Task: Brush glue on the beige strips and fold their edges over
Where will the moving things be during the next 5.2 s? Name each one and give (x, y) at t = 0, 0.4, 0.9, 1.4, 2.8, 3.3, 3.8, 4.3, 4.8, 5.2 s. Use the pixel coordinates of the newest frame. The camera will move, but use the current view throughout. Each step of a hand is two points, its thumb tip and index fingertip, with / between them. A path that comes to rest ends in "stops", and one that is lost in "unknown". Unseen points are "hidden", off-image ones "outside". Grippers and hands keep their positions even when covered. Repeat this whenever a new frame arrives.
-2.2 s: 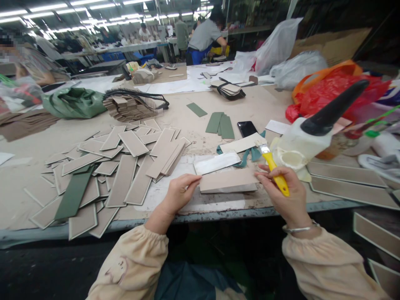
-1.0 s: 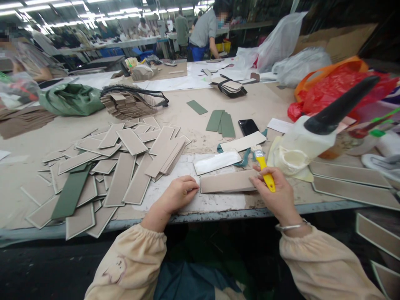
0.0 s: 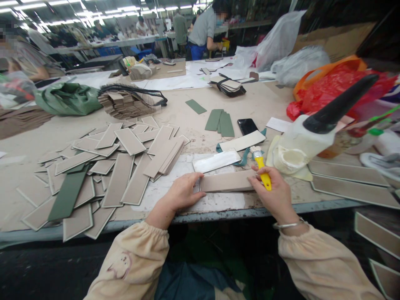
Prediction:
left hand: (203, 194)/(203, 177) (202, 194)/(203, 174) (201, 194)/(203, 170) (200, 193)/(201, 169) (199, 189)/(200, 167) (199, 187)/(199, 168) (200, 186)/(200, 169) (198, 190)/(201, 169) stops

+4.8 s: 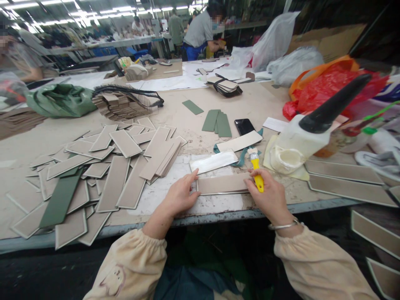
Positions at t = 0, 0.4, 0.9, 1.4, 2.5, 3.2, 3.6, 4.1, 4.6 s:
right hand: (249, 180)/(250, 176) (249, 180)/(252, 176) (250, 180)/(253, 176) (249, 179)/(253, 176) (254, 176)/(258, 173) (250, 176)/(255, 173) (249, 176)/(252, 172) (248, 176)/(250, 172) (249, 178)/(248, 173)

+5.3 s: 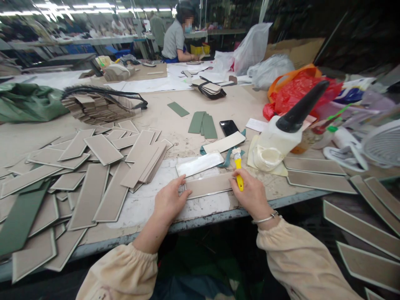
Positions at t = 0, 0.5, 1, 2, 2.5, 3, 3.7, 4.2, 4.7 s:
yellow-handled glue brush: (239, 170) (226, 180) (217, 186) (238, 180) (282, 173) (276, 169) (251, 175) (257, 175) (263, 173)
beige strip: (209, 185) (204, 187) (207, 185) (210, 187) (212, 185) (208, 184) (210, 180) (170, 157) (135, 137)
white glue-coated strip: (200, 164) (200, 164) (200, 164) (204, 165) (208, 170) stops
left hand: (187, 190)/(184, 176) (187, 189)/(184, 176) (187, 189)/(185, 175) (194, 192)/(189, 181) (195, 195)/(188, 183) (195, 191)/(191, 174) (187, 173)/(187, 168) unknown
right hand: (234, 180)/(232, 176) (223, 191)/(220, 191) (213, 202)/(215, 198) (234, 190)/(232, 188) (288, 173)/(283, 176) (271, 168)/(269, 171) (240, 181)/(248, 184) (249, 175)/(252, 177) (265, 171)/(260, 176)

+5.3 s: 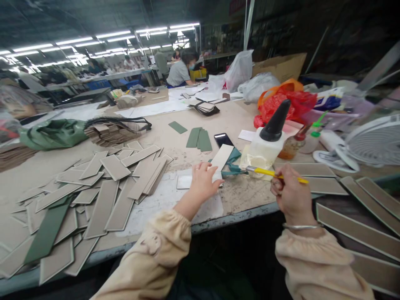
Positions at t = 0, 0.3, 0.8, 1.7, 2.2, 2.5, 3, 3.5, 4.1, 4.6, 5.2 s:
yellow-handled glue brush: (275, 174) (279, 175) (293, 171) (265, 173) (256, 177) (246, 178) (231, 179) (242, 174) (224, 179) stops
white glue-coated strip: (191, 181) (191, 181) (191, 181) (200, 196) (191, 204) stops
beige strip: (154, 174) (154, 174) (154, 174) (154, 174) (153, 174) (143, 174) (195, 191) (210, 187) (198, 196) stops
left hand: (221, 181)/(217, 168) (236, 174)/(236, 172) (215, 162)/(214, 158) (184, 209)/(191, 188) (147, 186)/(140, 181) (140, 186)/(135, 179) (177, 192)/(178, 191) (168, 194)/(170, 196) (173, 210)/(174, 211) stops
right hand: (282, 165)/(277, 176) (287, 166)/(281, 176) (308, 165)/(298, 174) (267, 170)/(265, 175) (255, 173)/(256, 177) unknown

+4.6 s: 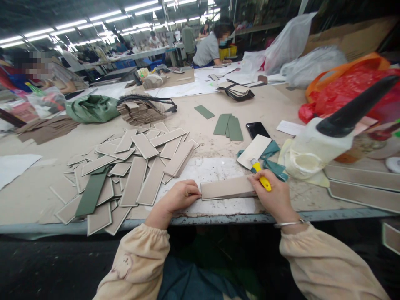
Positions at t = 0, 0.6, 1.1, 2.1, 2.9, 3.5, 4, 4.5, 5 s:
left hand: (201, 196)/(202, 198) (201, 197)/(201, 199) (202, 196)/(200, 199) (203, 196)/(200, 199) (203, 197)/(200, 198) (205, 202)/(203, 196) (205, 201)/(202, 197) (202, 201)/(203, 187) (203, 202)/(204, 186)

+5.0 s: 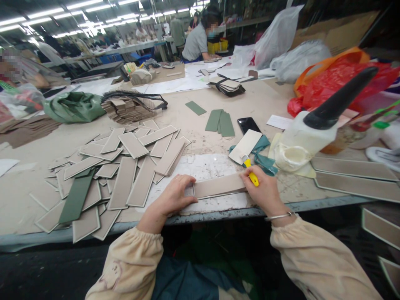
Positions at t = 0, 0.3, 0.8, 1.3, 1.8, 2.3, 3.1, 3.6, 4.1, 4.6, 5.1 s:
yellow-handled glue brush: (251, 171) (251, 171) (250, 171) (250, 171) (250, 171) (249, 172) (250, 174) (252, 172) (219, 187) (241, 186) (242, 187)
left hand: (195, 200)/(196, 184) (195, 200)/(196, 183) (194, 200)/(195, 183) (194, 200)/(194, 184) (195, 198)/(195, 184) (196, 196)/(196, 184) (196, 196)/(198, 194) (196, 195)/(198, 194) (196, 193)/(198, 193) (197, 193)/(198, 192) (205, 195)/(200, 188)
right hand: (244, 175)/(245, 177) (244, 175)/(245, 177) (243, 175)/(245, 177) (243, 175)/(245, 177) (244, 176)/(245, 177) (244, 176)/(245, 177) (246, 179)/(246, 181) (246, 179)/(246, 181) (217, 204)/(216, 201) (230, 203)/(234, 198) (239, 198)/(239, 199)

